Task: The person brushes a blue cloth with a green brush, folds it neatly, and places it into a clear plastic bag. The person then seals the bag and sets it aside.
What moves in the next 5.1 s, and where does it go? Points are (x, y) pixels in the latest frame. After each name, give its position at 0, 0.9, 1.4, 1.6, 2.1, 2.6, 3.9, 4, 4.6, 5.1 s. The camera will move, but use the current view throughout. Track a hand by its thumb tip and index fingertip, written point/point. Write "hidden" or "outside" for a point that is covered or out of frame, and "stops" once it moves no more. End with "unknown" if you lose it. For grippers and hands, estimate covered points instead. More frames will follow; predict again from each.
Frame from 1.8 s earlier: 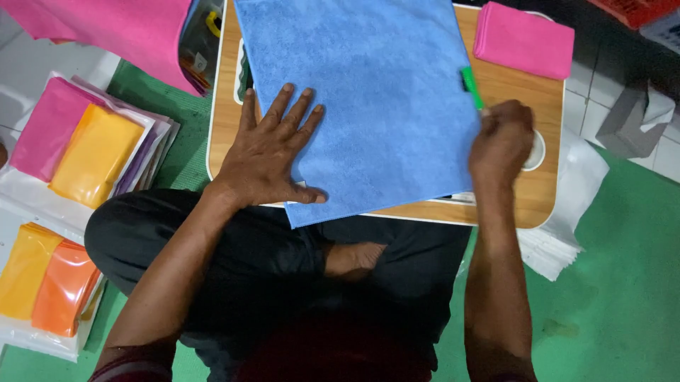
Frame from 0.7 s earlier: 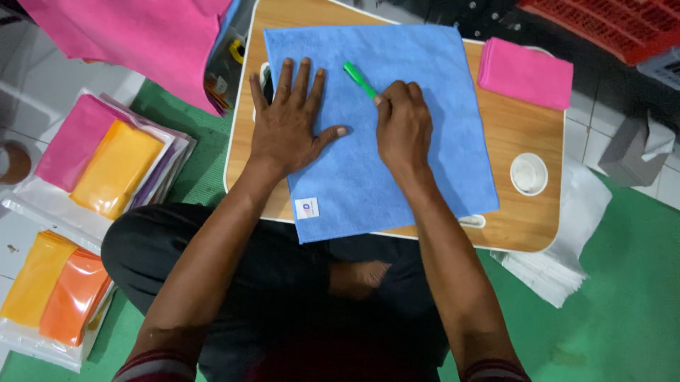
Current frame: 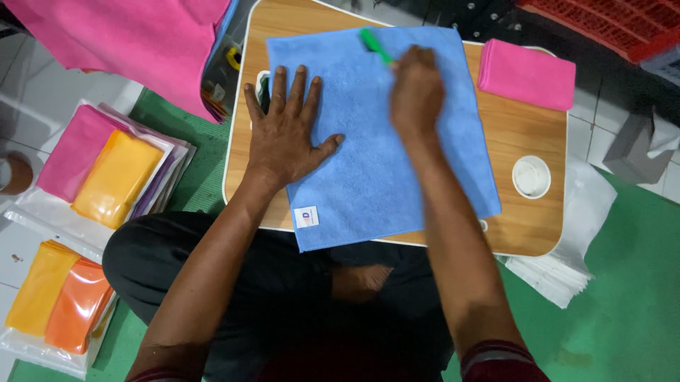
blue cloth: (382, 136) (398, 149) (385, 286) (412, 335) (377, 154) (372, 141) (376, 135) stops
green brush: (379, 50) (441, 228) (574, 275) outside (456, 24) (448, 35) (399, 46) (322, 63) (396, 46) (286, 67)
left hand: (344, 135)/(317, 76) (313, 245)/(330, 227) outside/(287, 366) (179, 341)/(208, 317) (268, 79)/(266, 68) (281, 84)/(280, 53) (292, 89)/(274, 47) (298, 86)/(268, 45) (299, 98)/(260, 45) (279, 86)/(238, 43)
right hand: (401, 62)/(404, 63) (430, 247)/(446, 206) (554, 260)/(556, 247) (678, 269)/outside (469, 52)/(470, 41) (431, 58)/(443, 72) (422, 77)/(408, 75) (349, 92)/(341, 95) (417, 77)/(408, 77) (313, 95)/(308, 90)

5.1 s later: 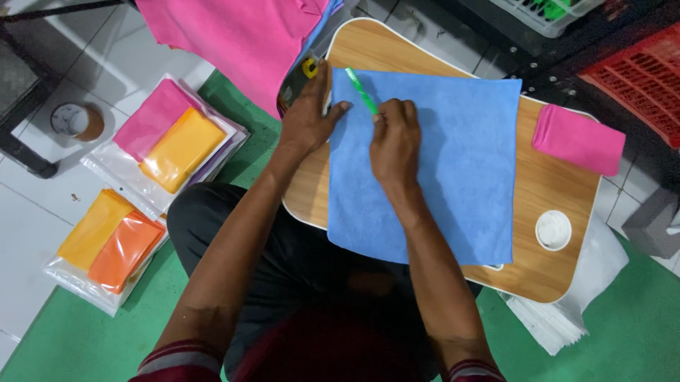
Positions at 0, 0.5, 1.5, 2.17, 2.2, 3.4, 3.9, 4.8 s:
green brush: (363, 92) (369, 73) (433, 109) (387, 129) (387, 127) (445, 154) (544, 179) (392, 173)
left hand: (348, 103)/(322, 58) (356, 121)/(322, 61) (358, 113)/(362, 75) (362, 112)/(359, 76) (362, 112)/(359, 75) (387, 150)/(393, 103) (383, 162)/(386, 105) (383, 175)/(386, 106)
right hand: (380, 120)/(377, 116) (400, 88)/(393, 89) (447, 137)/(443, 134) (411, 151)/(406, 153) (403, 150)/(399, 153) (459, 183)/(453, 178) (543, 214)/(544, 206) (407, 197)/(403, 198)

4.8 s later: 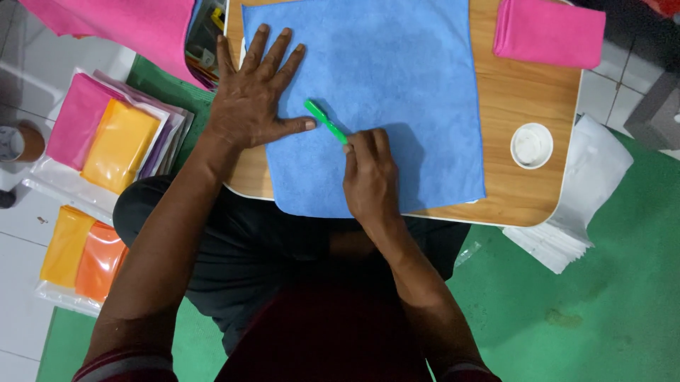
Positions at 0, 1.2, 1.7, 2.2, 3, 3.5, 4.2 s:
blue cloth: (370, 104) (370, 104) (370, 104) (370, 104) (370, 104) (376, 103) (380, 122)
green brush: (328, 123) (380, 143) (517, 167) (468, 172) (519, 221) (431, 184) (442, 160)
left hand: (318, 127)/(303, 46) (318, 127)/(304, 45) (315, 129)/(301, 48) (327, 171)/(330, 97) (323, 173)/(326, 98) (388, 104)/(402, 64) (354, 133)/(340, 73)
right hand: (352, 146)/(348, 149) (401, 176)/(396, 173) (524, 203)/(521, 194) (481, 208)/(477, 204) (524, 248)/(523, 253) (421, 196)/(440, 184) (436, 175)/(445, 148)

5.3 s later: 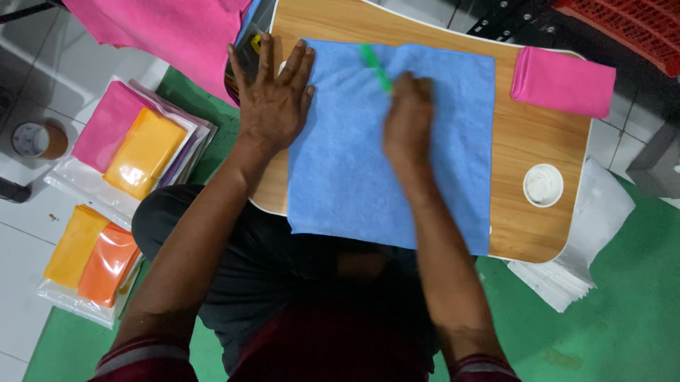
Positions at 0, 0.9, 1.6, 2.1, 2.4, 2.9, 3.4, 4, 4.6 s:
green brush: (377, 69) (492, 75) (433, 74) (485, 104) (391, 91) (490, 110) (501, 125) (481, 133) (448, 129)
left hand: (316, 86)/(313, 46) (312, 80)/(298, 39) (317, 84)/(296, 39) (334, 109)/(298, 41) stops
right hand: (405, 98)/(396, 97) (508, 112)/(502, 103) (458, 113)/(445, 107) (506, 144)/(498, 133) (422, 124)/(410, 119) (507, 151)/(499, 140) (518, 165)/(512, 153) (496, 170)/(489, 159) (470, 166)/(460, 149)

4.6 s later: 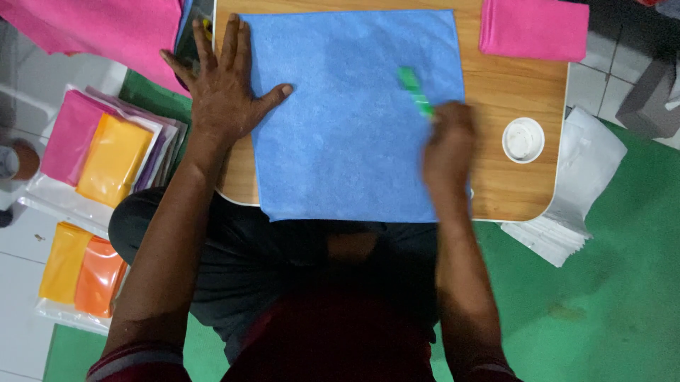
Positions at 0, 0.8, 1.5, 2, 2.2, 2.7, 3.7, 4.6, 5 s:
blue cloth: (358, 117) (358, 117) (358, 117) (358, 117) (358, 117) (358, 117) (344, 133) (348, 112) (348, 112)
green brush: (418, 93) (484, 113) (507, 127) (467, 131) (474, 134) (514, 157) (436, 81) (317, 22) (408, 27)
left hand: (292, 88)/(241, 23) (294, 87)/(240, 17) (303, 118)/(291, 48) (302, 118)/(291, 50) (302, 118)/(291, 47) (301, 117)/(291, 47) (316, 214)/(294, 191) (281, 45)/outside (273, 48)/(260, 0)
right hand: (445, 130)/(432, 113) (495, 149)/(489, 140) (521, 163)/(517, 155) (486, 168)/(480, 155) (491, 186)/(481, 166) (519, 194)/(517, 185) (442, 103)/(443, 93) (341, 48)/(340, 50) (438, 49)/(428, 49)

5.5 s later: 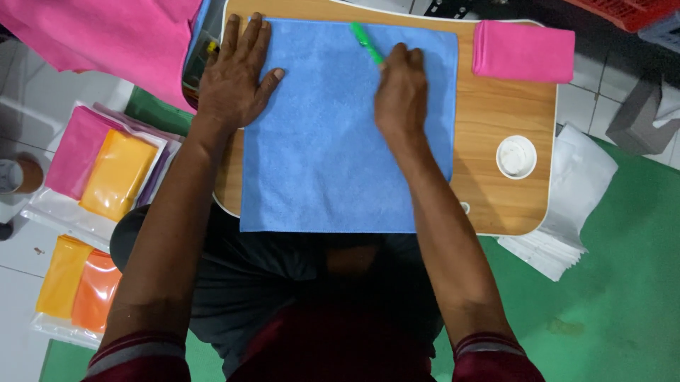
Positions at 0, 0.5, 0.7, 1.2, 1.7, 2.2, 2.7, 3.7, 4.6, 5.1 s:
green brush: (368, 45) (342, 51) (355, 50) (340, 52) (467, 53) (455, 84) (354, 75) (496, 131) (388, 140) (452, 160)
left hand: (283, 71)/(266, 22) (286, 69)/(265, 18) (283, 69)/(261, 19) (287, 69)/(264, 17) (283, 69)/(261, 19) (290, 74)/(264, 18) (291, 81)/(282, 32) (293, 75)/(281, 26) (364, 108)/(363, 62) (362, 106)/(363, 61)
right hand: (393, 65)/(392, 63) (373, 78)/(362, 71) (385, 74)/(379, 69) (370, 74)/(362, 69) (487, 81)/(481, 82) (475, 114)/(472, 112) (379, 97)/(373, 94) (510, 167)/(505, 164) (407, 161)/(410, 168) (469, 196)/(461, 195)

